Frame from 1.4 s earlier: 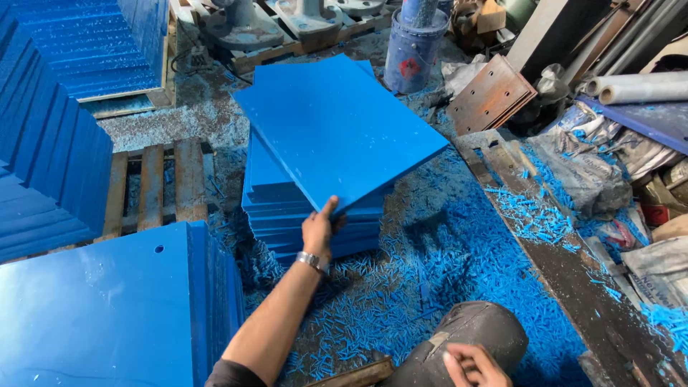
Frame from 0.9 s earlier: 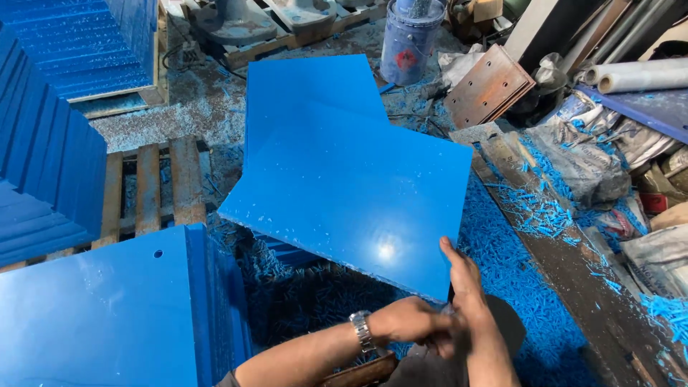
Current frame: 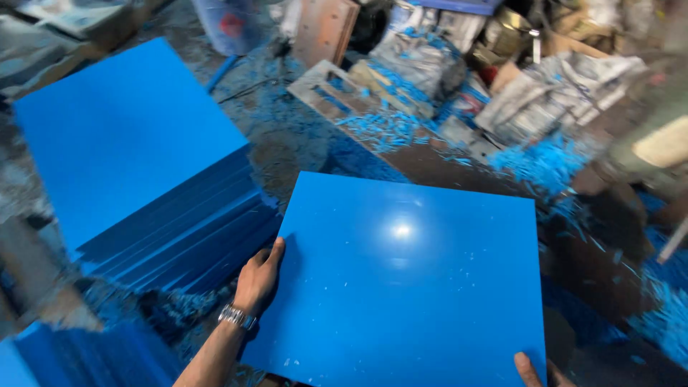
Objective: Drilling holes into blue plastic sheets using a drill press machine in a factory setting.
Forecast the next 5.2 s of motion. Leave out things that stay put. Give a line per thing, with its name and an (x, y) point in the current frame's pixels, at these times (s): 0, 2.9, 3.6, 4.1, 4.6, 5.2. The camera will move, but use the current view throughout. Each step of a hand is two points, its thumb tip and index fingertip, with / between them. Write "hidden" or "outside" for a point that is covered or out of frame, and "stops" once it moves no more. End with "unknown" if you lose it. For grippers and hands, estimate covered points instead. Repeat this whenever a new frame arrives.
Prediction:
blue plastic sheet: (403, 285) (397, 255) hidden hidden hidden hidden
brown metal template plate with corner holes: hidden outside (456, 319) (449, 322) (444, 326) (437, 329)
left hand: (279, 242)/(275, 261) (423, 285)/(424, 291) (338, 246)/(334, 259) (337, 253)/(329, 260) (338, 251)/(321, 261) (331, 252)/(312, 262)

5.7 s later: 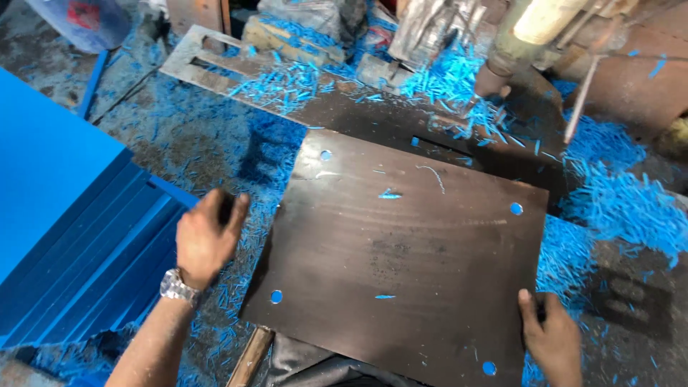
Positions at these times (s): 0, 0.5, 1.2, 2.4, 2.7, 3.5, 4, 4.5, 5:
brown metal template plate with corner holes: (398, 260) (369, 243) (351, 203) (365, 196) stops
drill press feed lever: (643, 15) (643, 15) (643, 15) outside (662, 2) (626, 34) (615, 37) (601, 68) (586, 77)
left hand: (243, 202)/(228, 222) (262, 234)/(253, 239) (252, 211)/(251, 223) (417, 134)/(398, 96) (431, 132)/(400, 96) stops
right hand: (523, 300)/(535, 317) (494, 297)/(485, 299) (476, 211)/(479, 233) outside outside (661, 89)/(661, 84) (637, 103)/(645, 96) (595, 141)/(604, 133) (572, 154)/(579, 147)

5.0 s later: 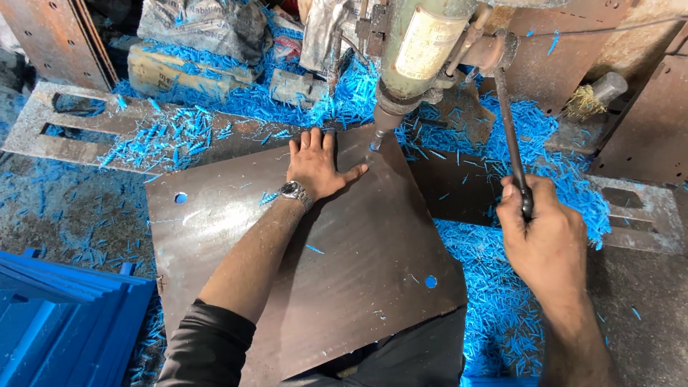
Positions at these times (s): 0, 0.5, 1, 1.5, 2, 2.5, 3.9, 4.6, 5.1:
drill press feed lever: (511, 138) (508, 135) (505, 132) (499, 132) (494, 130) (490, 129) (475, 121) (470, 123) (469, 120)
right hand: (510, 195)/(515, 185) (503, 193)/(509, 185) (500, 191)/(506, 182) (493, 189)/(498, 184) (488, 188)/(490, 185) (477, 188)/(487, 185) (451, 177)/(466, 171) (447, 164)/(461, 163) (446, 159)/(457, 160)

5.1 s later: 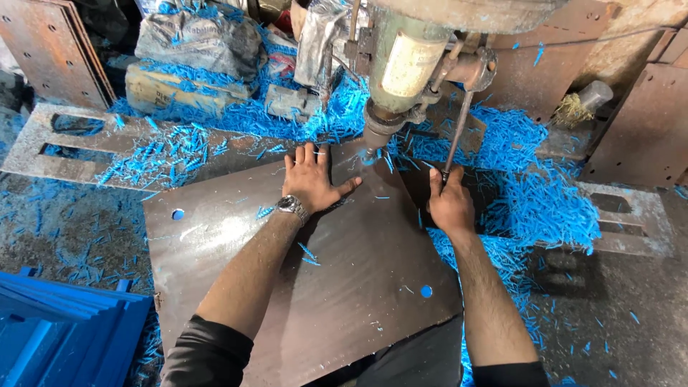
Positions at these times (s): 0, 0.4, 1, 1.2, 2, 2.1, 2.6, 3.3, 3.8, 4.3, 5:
drill press feed lever: (458, 133) (454, 129) (456, 122) (457, 123) (460, 117) (459, 114) (459, 108) (460, 106) (459, 106) (467, 97) (466, 112)
right hand: (436, 171)/(447, 172) (432, 160)/(444, 166) (432, 151)/(446, 156) (431, 148)/(446, 153) (432, 134)/(457, 135) (433, 130)/(457, 130) (434, 123)/(459, 119) (434, 120)/(452, 117) (447, 110)/(452, 104) (455, 97)/(454, 90) (440, 126)/(455, 133)

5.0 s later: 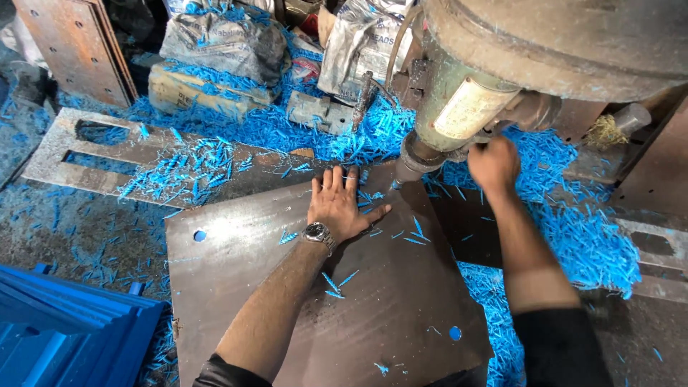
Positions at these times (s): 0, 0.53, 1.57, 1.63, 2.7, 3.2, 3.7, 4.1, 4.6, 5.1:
brown metal template plate with corner holes: (326, 292) (321, 290) (312, 334) (318, 340) (288, 335) (280, 332) (319, 306) (340, 300) (338, 296) (344, 294)
drill press feed lever: (499, 129) (600, 84) (623, 76) stops
left hand: (388, 208)/(351, 166) (384, 206)/(346, 166) outside outside outside/(134, 357) (174, 311)/(165, 301) (216, 288)/(219, 278) (236, 269)/(232, 262) (240, 273)/(223, 262) (391, 211)/(360, 159)
right hand: (471, 142)/(486, 150) outside/(680, 97) (462, 260)/(467, 243) (451, 259)/(459, 236) (432, 345)/(462, 326) unknown

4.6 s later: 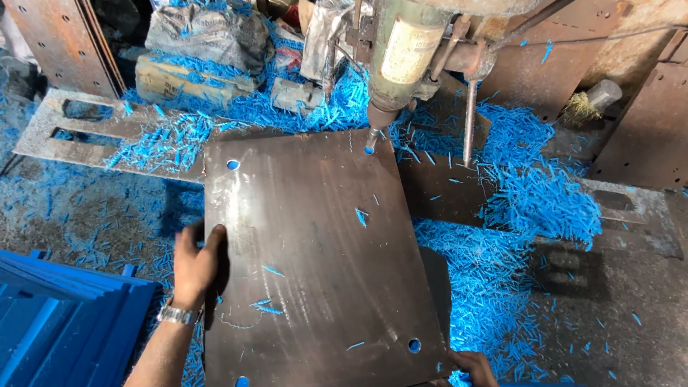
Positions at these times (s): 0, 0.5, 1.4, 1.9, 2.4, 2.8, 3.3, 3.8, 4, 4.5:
drill press feed lever: (532, 24) (532, 24) (565, 59) (519, 128) (501, 135) (498, 135) (495, 133) (492, 134) (488, 132) (486, 122)
left hand: (220, 232)/(204, 225) (360, 171)/(331, 127) (365, 169)/(329, 129) (365, 170)/(329, 130) (364, 170)/(329, 131) (365, 172)/(333, 133) (364, 169)/(333, 132) (364, 170)/(333, 133) (362, 169)/(327, 128) (363, 170)/(332, 133)
right hand: (441, 383)/(444, 352) (458, 366)/(472, 329) (626, 42)/(637, 36) (532, 174)/(541, 157) (502, 189)/(512, 183) (489, 187)/(499, 182) (490, 185)/(499, 179) (485, 187)/(497, 192) (486, 191)/(500, 198) (475, 161)/(472, 189)

